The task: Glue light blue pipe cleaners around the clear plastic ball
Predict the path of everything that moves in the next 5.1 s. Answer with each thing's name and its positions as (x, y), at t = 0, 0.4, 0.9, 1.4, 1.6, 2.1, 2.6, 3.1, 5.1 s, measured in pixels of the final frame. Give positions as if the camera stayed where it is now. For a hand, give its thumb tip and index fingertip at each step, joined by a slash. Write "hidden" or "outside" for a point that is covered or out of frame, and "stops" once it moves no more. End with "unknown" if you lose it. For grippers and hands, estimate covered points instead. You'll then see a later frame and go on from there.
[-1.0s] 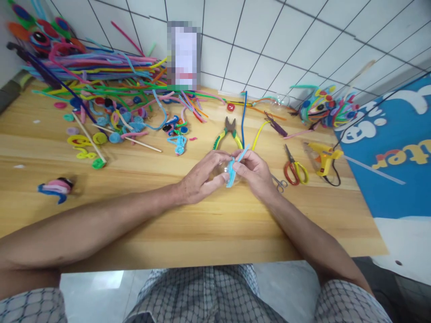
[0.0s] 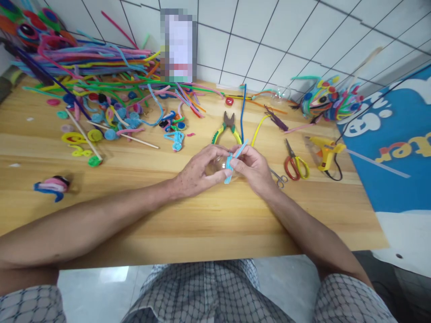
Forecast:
light blue pipe cleaner: (231, 163) (231, 162) (232, 163) (232, 165) (234, 164) (235, 162) (238, 167) (241, 166) (238, 162)
left hand: (229, 173)/(232, 160) (229, 176)/(229, 157) (229, 184)/(238, 155) (229, 182)/(237, 155) stops
right hand: (229, 162)/(232, 158) (229, 161)/(232, 158) (231, 158)/(235, 156) (242, 160)/(238, 150) (245, 154)/(244, 148) (229, 168)/(234, 165) (235, 170)/(238, 163) (230, 171)/(232, 169) unknown

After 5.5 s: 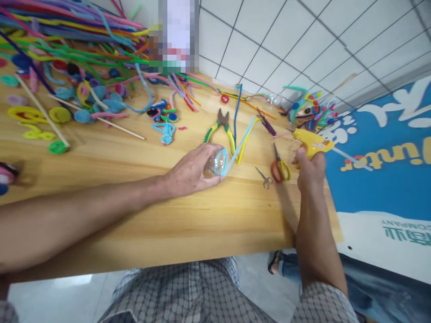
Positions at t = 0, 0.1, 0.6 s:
yellow hot glue gun: (311, 144) (295, 145) (263, 154)
right hand: (289, 149)/(294, 149) (277, 152)/(285, 150) (252, 162)/(261, 167)

